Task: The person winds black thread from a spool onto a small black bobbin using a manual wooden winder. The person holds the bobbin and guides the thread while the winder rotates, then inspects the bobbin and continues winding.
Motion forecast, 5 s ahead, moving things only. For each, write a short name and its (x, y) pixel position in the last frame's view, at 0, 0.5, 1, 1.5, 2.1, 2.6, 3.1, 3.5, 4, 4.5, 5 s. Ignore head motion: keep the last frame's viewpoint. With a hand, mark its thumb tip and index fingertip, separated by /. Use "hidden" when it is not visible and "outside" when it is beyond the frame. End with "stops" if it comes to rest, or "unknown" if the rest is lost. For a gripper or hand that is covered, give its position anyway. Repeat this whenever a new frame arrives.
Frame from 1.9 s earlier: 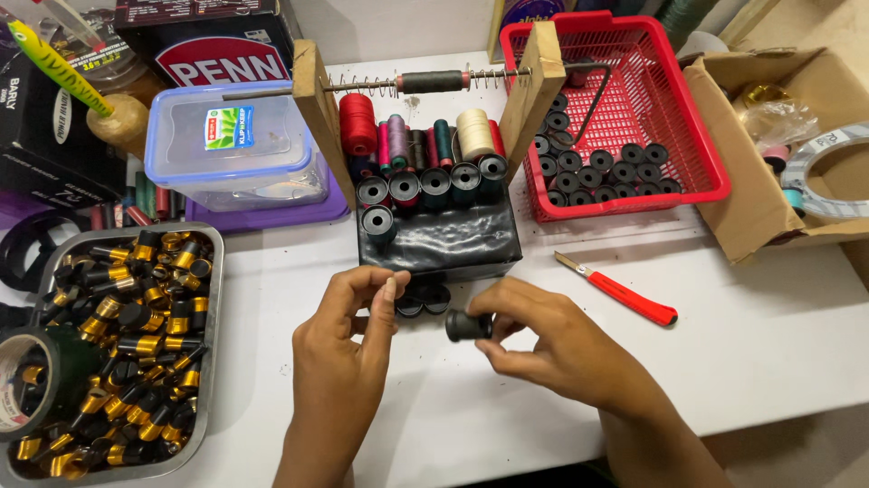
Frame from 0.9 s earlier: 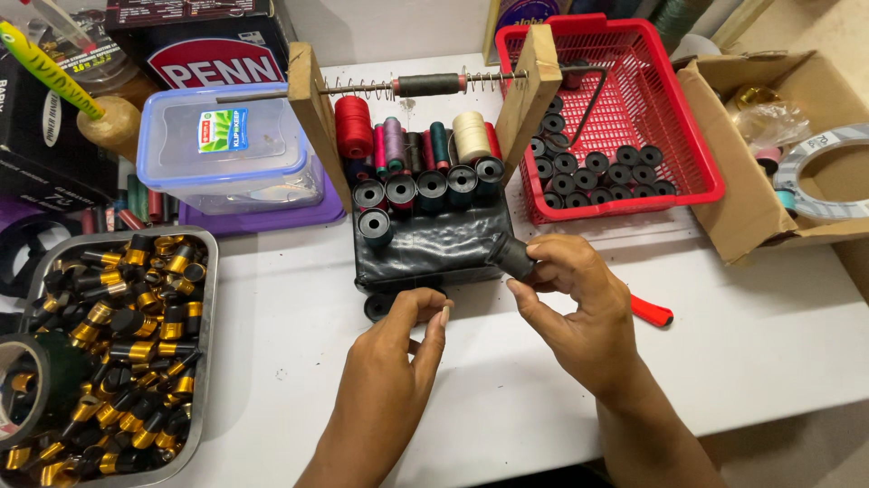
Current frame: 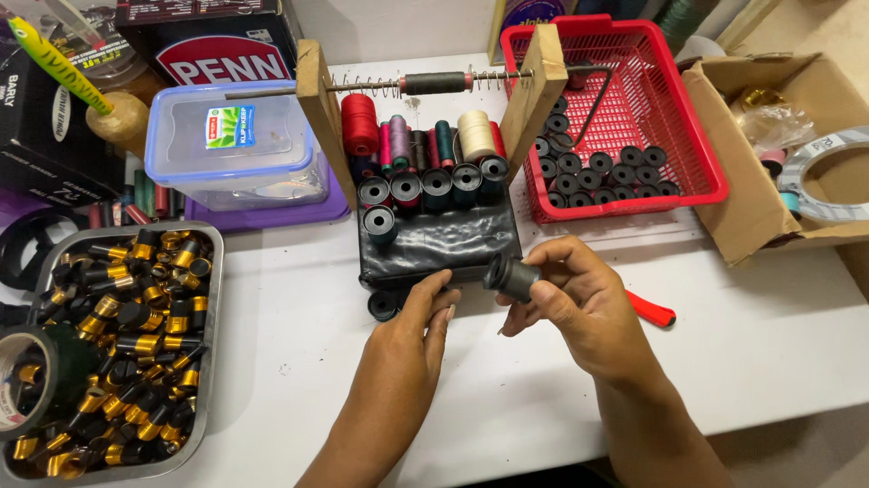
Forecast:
small black bobbin: (513, 278) (505, 312) (469, 336) (488, 285) (507, 273) (534, 257) (541, 255) (528, 277) (508, 372) (485, 294) (501, 262)
left hand: (447, 317)/(451, 274) (447, 316)/(448, 272) (407, 303)/(398, 293) (418, 321)/(421, 320) (433, 322)/(435, 324) (435, 318)/(434, 308) (438, 319)/(441, 307) (436, 315)/(442, 301) (427, 312)/(437, 294) (405, 305)/(401, 284) (420, 314)/(425, 314)
right hand: (535, 287)/(528, 266) (532, 318)/(517, 297) (482, 362)/(482, 333) (493, 314)/(501, 288) (509, 300)/(521, 269) (532, 287)/(557, 253) (559, 274)/(559, 248) (558, 289)/(545, 268) (532, 374)/(515, 352) (495, 319)/(496, 291) (508, 291)/(518, 263)

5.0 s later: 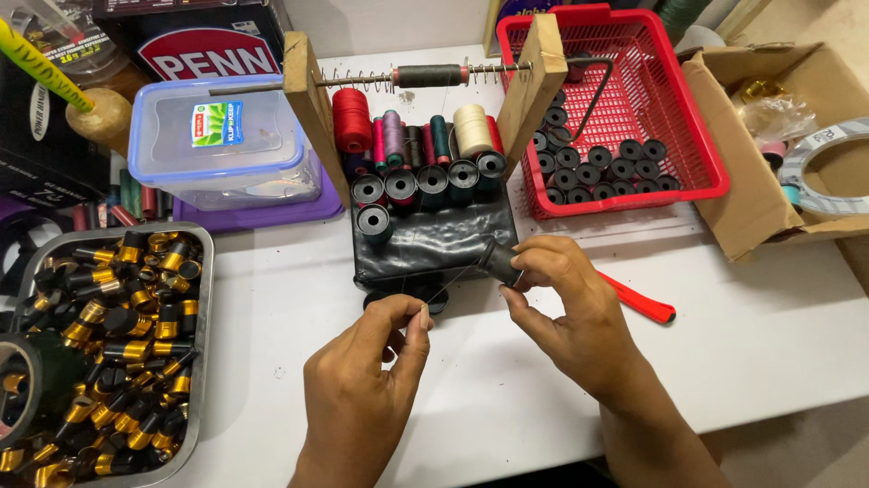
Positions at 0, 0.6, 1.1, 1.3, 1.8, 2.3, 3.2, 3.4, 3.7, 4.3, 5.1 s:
small black bobbin: (500, 263) (515, 254) (522, 254) (525, 255) (525, 266) (521, 275) (504, 382) (510, 418) (493, 385) (494, 294) (521, 261)
left hand: (417, 319)/(423, 318) (426, 317)/(431, 314) (432, 309)/(435, 306) (435, 313)/(436, 303) (455, 321)/(452, 287) (459, 323)/(456, 284) (449, 323)/(456, 284) (431, 318)/(429, 274) (392, 310)/(379, 274) (396, 324)/(396, 318) (425, 332)/(422, 332)
right hand: (507, 292)/(517, 264) (515, 282)/(532, 259) (521, 284)/(546, 256) (522, 288)/(550, 254) (537, 291)/(547, 260) (543, 291)/(543, 263) (529, 381)/(509, 359) (538, 413)/(511, 388) (522, 400)/(504, 375) (509, 322)/(501, 300) (529, 293)/(537, 260)

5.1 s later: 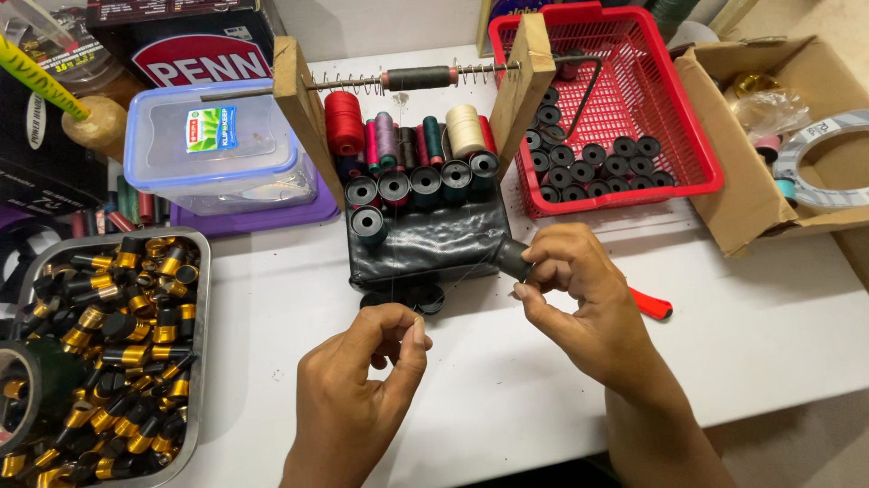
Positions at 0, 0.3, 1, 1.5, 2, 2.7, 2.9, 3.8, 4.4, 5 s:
small black bobbin: (512, 259) (521, 252) (525, 252) (509, 276) (498, 298) (489, 383) (495, 405) (496, 265) (524, 244) (537, 246)
left hand: (417, 331)/(414, 331) (422, 333)/(424, 336) (437, 317)/(434, 320) (439, 311)/(437, 311) (437, 310)/(436, 306) (424, 305)/(423, 296) (383, 295)/(389, 269) (389, 320)/(388, 312) (408, 317)/(410, 313) (425, 307)/(429, 302)
right hand: (521, 291)/(528, 258) (527, 284)/(538, 250) (538, 277)/(547, 248) (534, 290)/(530, 265) (525, 308)/(515, 284) (516, 383)/(493, 360) (528, 401)/(497, 382) (499, 297)/(513, 265) (523, 274)/(545, 246) (551, 267)/(564, 242)

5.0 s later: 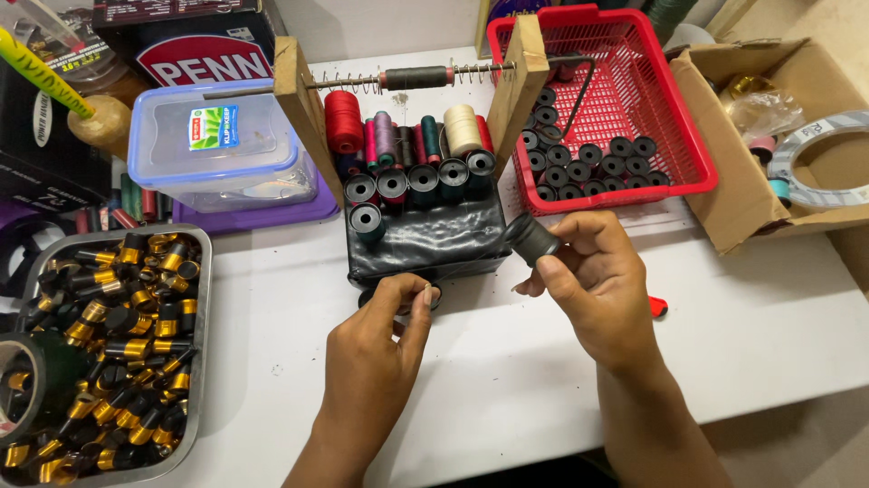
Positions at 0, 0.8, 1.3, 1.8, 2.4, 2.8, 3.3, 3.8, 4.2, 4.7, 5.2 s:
small black bobbin: (532, 241) (515, 260) (501, 293) (468, 344) (482, 261) (491, 255) (489, 259) (496, 252) (555, 212) (538, 241) (519, 297)
left hand: (422, 300)/(426, 296) (427, 297)/(429, 291) (427, 296)/(429, 290) (396, 286)/(402, 273) (418, 307)/(420, 306) (422, 305)/(425, 307) (431, 306)/(433, 305) (438, 307)/(439, 291) (422, 306)/(423, 292) (414, 305)/(422, 290) (415, 302)/(423, 287)
right hand: (545, 262)/(558, 238) (541, 268)/(529, 254) (531, 299)/(514, 282) (493, 352)/(477, 331) (492, 291)/(494, 266) (495, 284)/(505, 257) (505, 281)/(506, 250) (495, 280)/(512, 245) (558, 235)/(581, 212) (565, 249)/(556, 235) (557, 301)/(528, 281)

